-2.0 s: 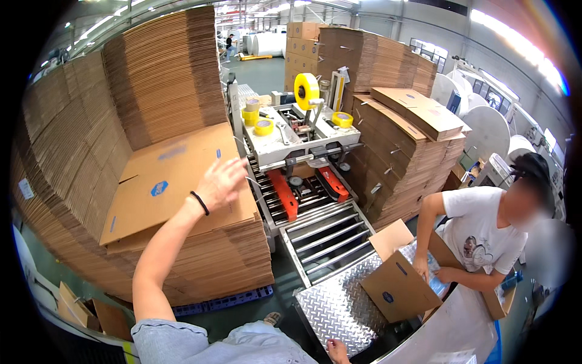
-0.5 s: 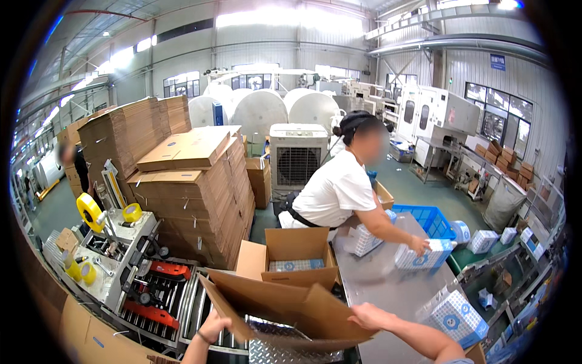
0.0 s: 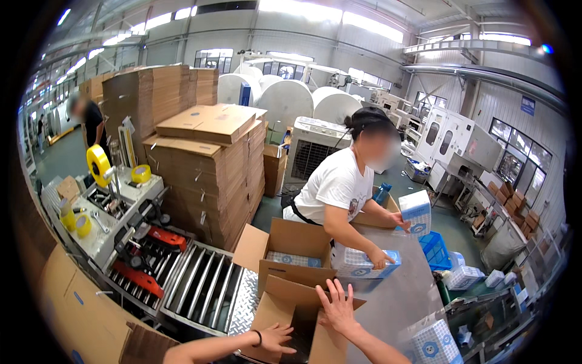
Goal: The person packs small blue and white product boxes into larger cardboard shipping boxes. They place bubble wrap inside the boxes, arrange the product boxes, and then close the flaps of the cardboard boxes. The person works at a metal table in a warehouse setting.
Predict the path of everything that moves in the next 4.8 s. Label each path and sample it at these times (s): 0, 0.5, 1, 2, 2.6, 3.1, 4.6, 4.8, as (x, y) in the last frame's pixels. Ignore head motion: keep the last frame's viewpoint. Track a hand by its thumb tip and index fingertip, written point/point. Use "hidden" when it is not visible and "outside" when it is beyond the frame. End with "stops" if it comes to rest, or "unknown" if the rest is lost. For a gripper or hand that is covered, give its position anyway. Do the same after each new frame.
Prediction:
brown cardboard shipping box: (298, 326) (291, 325) (250, 318) (292, 336) (292, 327) stops
blue and white product box: (464, 278) (464, 278) (464, 278) (464, 278) (426, 258) (465, 222) hidden hidden
blue and white product box: (495, 278) (495, 278) (495, 278) (495, 278) (495, 278) (445, 259) (331, 332) (368, 317)
blue and white product box: hidden (502, 275) (502, 275) (502, 275) (502, 275) (502, 275) (502, 275) (435, 274)
left hand: (291, 355)/(290, 335) (287, 327)/(287, 303) (189, 293)/(201, 298) (233, 308)/(234, 306) (356, 290)/(362, 271) (379, 288)/(396, 275) (306, 342)/(306, 339) (335, 324)/(336, 322)
right hand: (324, 313)/(317, 291) (352, 301)/(339, 300) (297, 339)/(300, 330) (353, 344)/(353, 344) (375, 291)/(374, 272) (407, 294)/(413, 277) (387, 291)/(387, 283) (424, 278)/(429, 263)

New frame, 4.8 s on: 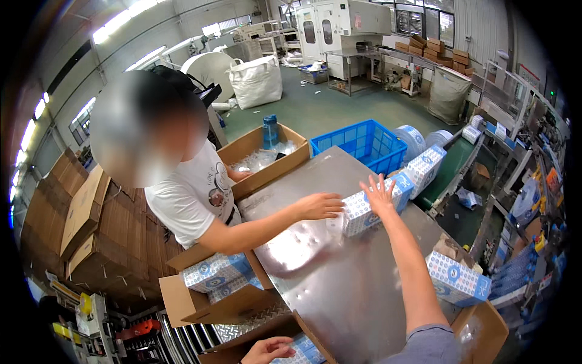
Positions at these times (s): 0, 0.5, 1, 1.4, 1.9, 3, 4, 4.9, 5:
blue and white product box: (375, 205) (357, 258) (286, 303) outside outside hidden hidden hidden hidden
blue and white product box: (423, 169) (423, 169) (345, 242) (349, 252) (261, 345) (275, 350) stops
bunch of clear plastic wrap pieces: hidden hidden hidden hidden hidden outside outside (435, 322) (433, 321)
left hand: (286, 347)/(290, 338) (354, 298)/(340, 256) (242, 311)/(251, 290) outside/(250, 355) outside/(278, 358) outside (434, 357)/(417, 352) (439, 310)/(438, 303) (435, 307)/(436, 297)
right hand: (369, 200)/(362, 180) (370, 236)/(366, 227) (334, 257)/(322, 224) (372, 249)/(366, 233) (274, 345)/(246, 346) outside outside/(432, 359) (448, 319)/(453, 311) (443, 316)/(446, 311)

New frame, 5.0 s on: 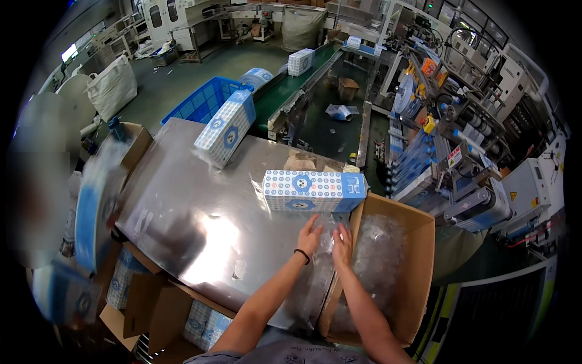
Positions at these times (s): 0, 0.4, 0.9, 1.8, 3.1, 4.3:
blue and white product box: (226, 127) (226, 127) (226, 127) (226, 127) (155, 210) (206, 343)
blue and white product box: (301, 62) (301, 62) (301, 62) (301, 62) (301, 62) (170, 234)
bunch of clear plastic wrap pieces: (328, 238) (311, 243) (289, 252) (175, 318) hidden hidden
left hand: (320, 225)/(317, 213) (288, 219)/(289, 207) (276, 253)/(284, 236) (152, 321)/(163, 308) (169, 219)/(155, 200) (222, 341)/(203, 324)
right hand: (335, 230)/(339, 223) (344, 238)/(346, 224) (302, 239)/(300, 231) (174, 317)/(175, 313) (272, 237)/(268, 229) (174, 259)/(157, 239)

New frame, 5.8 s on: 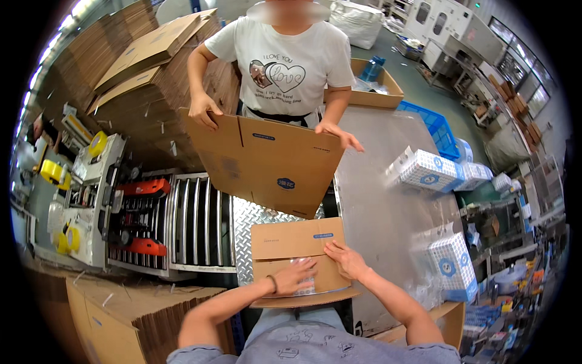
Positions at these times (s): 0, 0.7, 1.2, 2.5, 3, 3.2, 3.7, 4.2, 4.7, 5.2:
brown cardboard shipping box: (300, 259) (279, 265) (183, 218) (121, 212) (121, 212) (121, 212) hidden hidden hidden hidden
brown cardboard shipping box: (102, 328) (102, 328) (102, 328) (102, 328) (102, 328) (102, 328) outside (149, 287) (235, 236) (264, 243)
left hand: (310, 287)/(316, 268) (251, 252)/(253, 239) (186, 209)/(182, 195) (171, 192)/(166, 185) (160, 283)/(150, 274) (151, 327)/(130, 314) (115, 333)/(115, 327) (262, 330)/(259, 323) (181, 234)/(169, 226) (198, 239)/(181, 223)
right hand: (336, 260)/(326, 249) (333, 259)/(334, 253) (232, 222)/(244, 219) (179, 211)/(183, 202) (310, 281)/(307, 274) (296, 280)/(297, 278) (260, 280)/(258, 278) (225, 258)/(211, 236) (312, 264)/(300, 248) (298, 244)/(301, 239)

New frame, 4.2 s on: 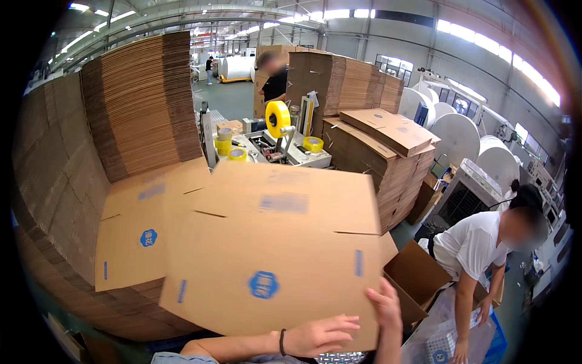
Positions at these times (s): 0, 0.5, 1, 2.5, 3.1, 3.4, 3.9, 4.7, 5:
brown cardboard shipping box: (277, 250) (357, 292) (356, 314) (322, 307) (357, 347) (354, 338) (347, 344) (344, 341) (349, 341)
left hand: (335, 344)/(347, 337) (349, 257)/(334, 245) (338, 269)/(332, 252) (297, 249)/(303, 253) (347, 311)/(344, 307) (336, 310)/(342, 304) (325, 298)/(326, 298) stops
right hand: (366, 292)/(367, 276) (389, 341)/(395, 326) (389, 327)/(387, 328) (353, 349)/(348, 353) (327, 312)/(338, 315) (371, 357)/(378, 355) outside outside outside

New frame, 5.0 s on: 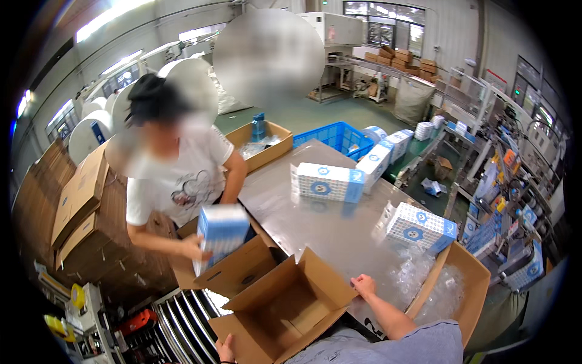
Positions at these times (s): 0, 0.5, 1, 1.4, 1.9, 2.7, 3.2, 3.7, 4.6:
blue and white product box: (329, 182) (329, 182) (331, 178) (327, 225) (342, 194) (307, 321) hidden hidden hidden
blue and white product box: (374, 164) (374, 164) (374, 164) (365, 144) (341, 176) (275, 284) (290, 305) hidden hidden
blue and white product box: (397, 144) (397, 144) (397, 144) (397, 144) (397, 144) (397, 144) (397, 144) (339, 161) (312, 242)
blue and white product box: (424, 130) (424, 130) (424, 130) (424, 130) (424, 130) (424, 130) (424, 130) (424, 130) (342, 194)
left hand: (230, 336)/(229, 332) (228, 334)/(226, 332) (242, 290)/(238, 284) (321, 256)/(324, 226) (296, 241)/(289, 213) (305, 338)/(299, 331) (307, 323)/(301, 316) (325, 242)/(309, 214) (285, 305)/(266, 287)
right hand: (352, 279)/(356, 283) (351, 279)/(354, 284) (318, 197)/(330, 173) (339, 211)/(330, 197) (326, 230)/(322, 206) (287, 303)/(265, 287) (288, 278)/(284, 278) (320, 218)/(305, 202) (346, 222)/(334, 194)

